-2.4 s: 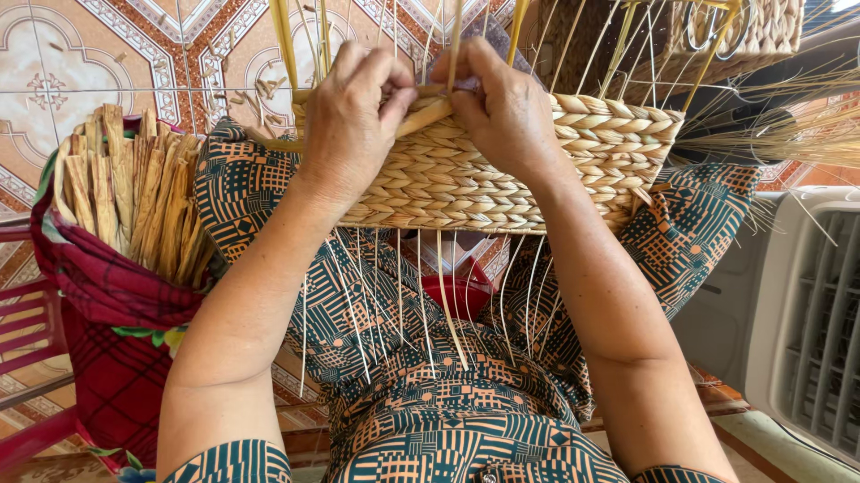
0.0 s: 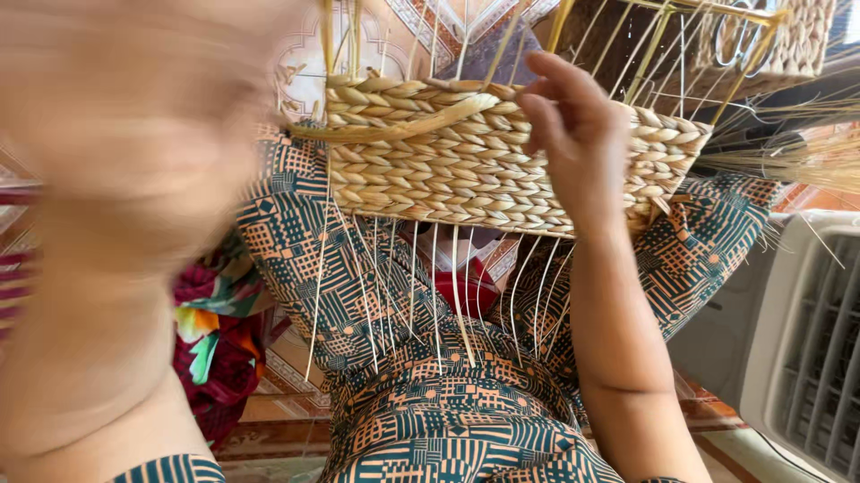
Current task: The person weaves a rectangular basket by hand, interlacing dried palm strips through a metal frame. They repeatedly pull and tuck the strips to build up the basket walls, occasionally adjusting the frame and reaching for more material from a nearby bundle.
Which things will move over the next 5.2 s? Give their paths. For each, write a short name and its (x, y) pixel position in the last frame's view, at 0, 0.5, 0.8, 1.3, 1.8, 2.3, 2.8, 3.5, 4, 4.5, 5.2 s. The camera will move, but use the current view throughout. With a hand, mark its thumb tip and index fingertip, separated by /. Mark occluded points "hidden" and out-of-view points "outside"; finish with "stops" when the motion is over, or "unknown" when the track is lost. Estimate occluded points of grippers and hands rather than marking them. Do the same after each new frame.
long dried palm strip: hidden (289, 111) (291, 99) (288, 102) (288, 71) (426, 22) (409, 92) (325, 66) (256, 71) (377, 105) (356, 88)
pale dried palm strip: (390, 130) (390, 130) (390, 130) (390, 130) (315, 100) (272, 83) (267, 117) (272, 127) (417, 43) (436, 16) (369, 113)
left hand: (288, 49)/(295, 4) (475, 97)/(468, 90) (487, 105)/(479, 89) (469, 139)/(471, 84) (413, 70)/(413, 45) (448, 65)/(450, 71) outside/(440, 23) (431, 121)/(428, 77) (432, 69)/(400, 56) outside/(430, 12) (353, 95)/(325, 77)
right hand: (529, 100)/(535, 62) (511, 112)/(519, 111) (505, 125)/(517, 122) (498, 61)/(509, 57) (458, 100)/(461, 67) (471, 69)/(481, 55) (468, 64)/(458, 62) (462, 52)/(470, 42) (433, 67)/(439, 57) (448, 58)/(446, 56) (431, 58)/(442, 48)

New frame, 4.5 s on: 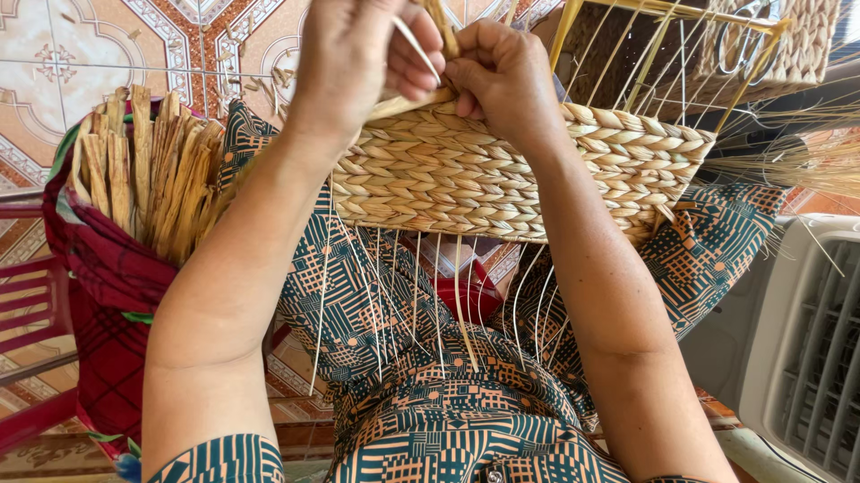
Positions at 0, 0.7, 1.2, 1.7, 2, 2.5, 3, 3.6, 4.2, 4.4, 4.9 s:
long dried palm strip: (376, 111) (355, 95) (318, 72) (425, 30) (438, 24) (352, 102) (346, 100) (239, 105) (348, 116) (328, 133) (320, 102)
pale dried palm strip: (438, 24) (369, 123) (365, 93) (260, 112) (253, 131) (354, 146) (390, 96) (440, 25) (345, 82) (340, 93) (240, 64)
left hand: outside/(431, 20) (352, 102)/(324, 85) (325, 78)/(308, 60) (411, 49)/(418, 67) (405, 10)/(412, 36) (339, 97)/(315, 108) (337, 111)/(364, 84) (407, 17)/(401, 33) (352, 85)/(318, 36) (315, 101)/(308, 89) (324, 58)/(312, 54)
right hand: (448, 63)/(446, 61) (431, 64)/(443, 54) (410, 91)/(411, 74) (443, 69)/(444, 59) (444, 62)/(443, 57) (417, 69)/(426, 58) (403, 88)/(405, 66) (428, 61)/(427, 44) (402, 81)/(405, 62) (391, 59)/(399, 48) (368, 84)/(369, 62)

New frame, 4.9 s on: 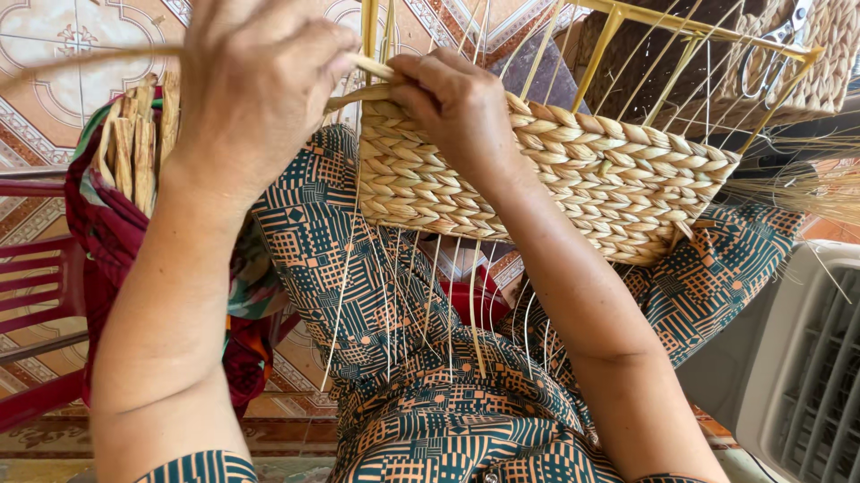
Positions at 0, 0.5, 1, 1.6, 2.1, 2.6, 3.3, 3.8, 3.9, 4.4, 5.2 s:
long dried palm strip: (343, 99) (243, 109) (330, 130) (298, 87) (382, 28) (387, 30) (394, 20) (373, 9) (374, 10) (332, 77) (301, 59)
pale dried palm strip: (269, 56) (432, 17) (261, 81) (187, 73) (302, 87) (377, 97) (355, 109) (345, 105) stops
left hand: (354, 56)/(342, 51) (420, 44)/(413, 43) (327, 73)/(313, 59) (290, 114)/(271, 99) (363, 94)/(376, 87) (385, 107)/(383, 78) (352, 71)/(358, 38) (374, 7)/outside (374, 11)/(385, 15) (287, 28)/(282, 29) (42, 63)/(39, 45)
right hand: (392, 84)/(394, 63) (427, 54)/(430, 43) (404, 55)/(409, 42) (376, 78)/(376, 69) (408, 54)/(413, 42) (415, 55)/(418, 43) (419, 37)/(423, 23) (385, 34)/(391, 39) (380, 39)/(384, 47) (534, 139)/(521, 126) (773, 256)/(780, 245)

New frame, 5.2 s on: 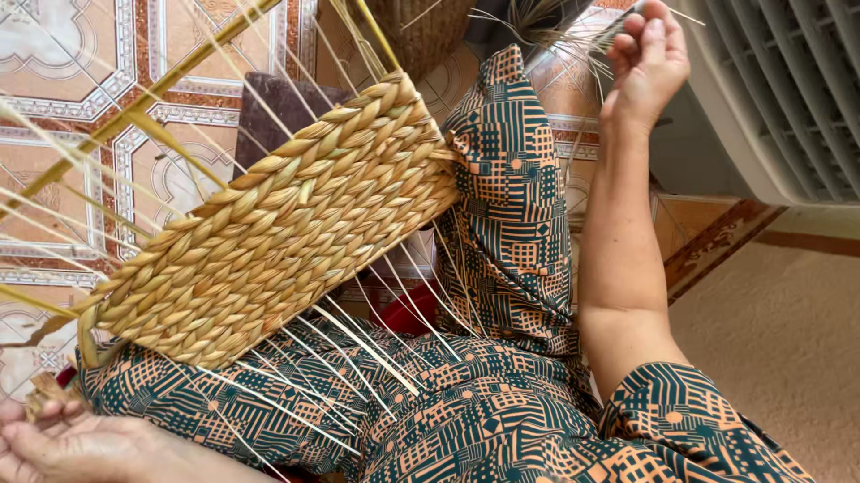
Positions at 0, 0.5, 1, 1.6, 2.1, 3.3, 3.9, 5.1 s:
woven basket on metal frame: (275, 221) (275, 221) (275, 221) (275, 221) (275, 221) (275, 221) (275, 221) (298, 195)
thin pale reed string: (679, 13) hidden hidden (669, 34) (362, 290) (405, 385) (227, 347) (124, 231)
left hand: outside outside (7, 418)/(10, 408) (212, 351)/(202, 339) (304, 369)/(316, 338) (275, 298)/(300, 259) (95, 444)/(138, 404) (164, 281)/(162, 248)
right hand: (661, 10)/outside (713, 49)/(712, 52) (619, 60)/(623, 49) (668, 197)/(649, 196) (419, 270)/(392, 264) (377, 320)/(381, 328) (332, 272)/(330, 269) (113, 175)/(124, 176)

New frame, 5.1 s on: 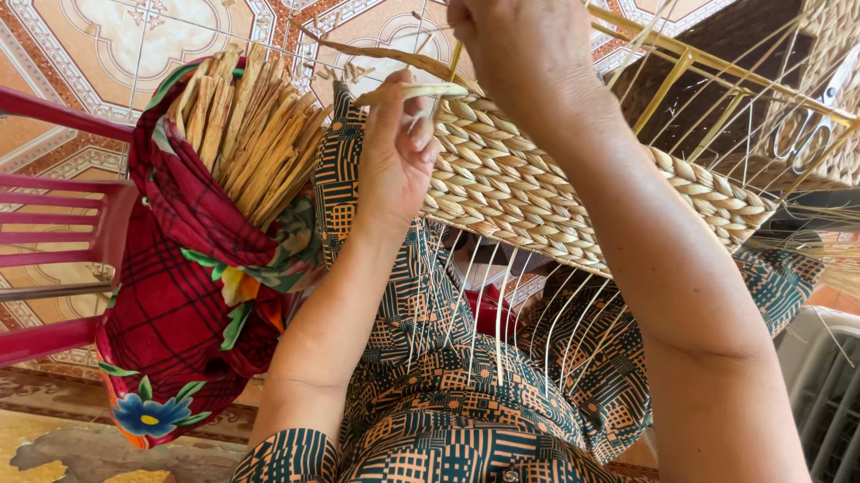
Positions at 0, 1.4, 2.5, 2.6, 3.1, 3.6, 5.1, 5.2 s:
woven basket on metal frame: (578, 174) (578, 178) (567, 184) (566, 185) (570, 186) (574, 180) (586, 191) (591, 191)
long dried palm strip: (383, 54) (383, 54) (383, 54) (383, 54) (376, 53) (355, 64) outside (493, 22)
pale dried palm strip: (407, 91) (407, 91) (321, 88) (315, 74) (294, 83) (233, 27) (291, 5) (279, 33)
left hand: (395, 97)/(407, 75) (348, 201)/(346, 184) (447, 98)/(428, 82) (444, 89)/(430, 80) (431, 83)/(423, 84) (439, 70)/(434, 60) (422, 79)/(423, 59) (423, 90)/(425, 61)
right hand: (480, 11)/(483, 20) (484, 5)/(485, 13) (455, 46)/(464, 40) (447, 41)/(462, 37) (422, 45)/(430, 37) (399, 56)/(397, 32) (458, 74)/(460, 61) (480, 96)/(484, 85)

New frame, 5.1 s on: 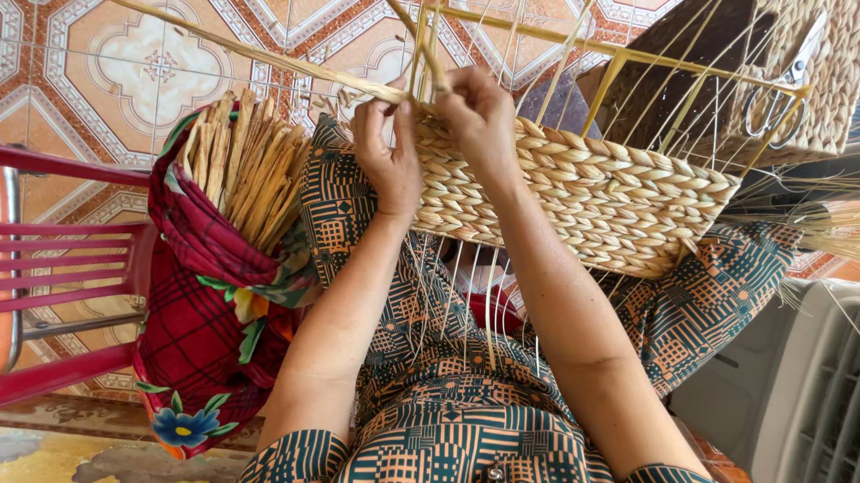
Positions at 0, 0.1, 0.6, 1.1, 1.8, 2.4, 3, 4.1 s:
woven basket on metal frame: (564, 188) (565, 189) (556, 182) (555, 184) (546, 183) (545, 182) (546, 183) (535, 187)
long dried palm strip: (414, 30) (444, 49) (439, 124) (459, 188) (477, 174) (496, 49) (487, 85) (473, 98)
pale dried palm strip: (269, 56) (258, 86) (381, 261) (549, 122) (484, 123) (454, 121) (485, 146) hidden
left hand: (402, 100)/(401, 82) (402, 110)/(401, 84) (414, 104)/(424, 101) (421, 101)/(418, 91) (429, 87)/(434, 96) (436, 100)/(437, 97) (449, 107)/(455, 94) (450, 108)/(447, 102)
right hand: (436, 91)/(436, 79) (457, 109)/(460, 99) (479, 179)/(472, 186) (437, 97)/(434, 67) (507, 143)/(523, 140) (478, 104)/(469, 82) (506, 116)/(531, 78) (482, 122)/(478, 109)

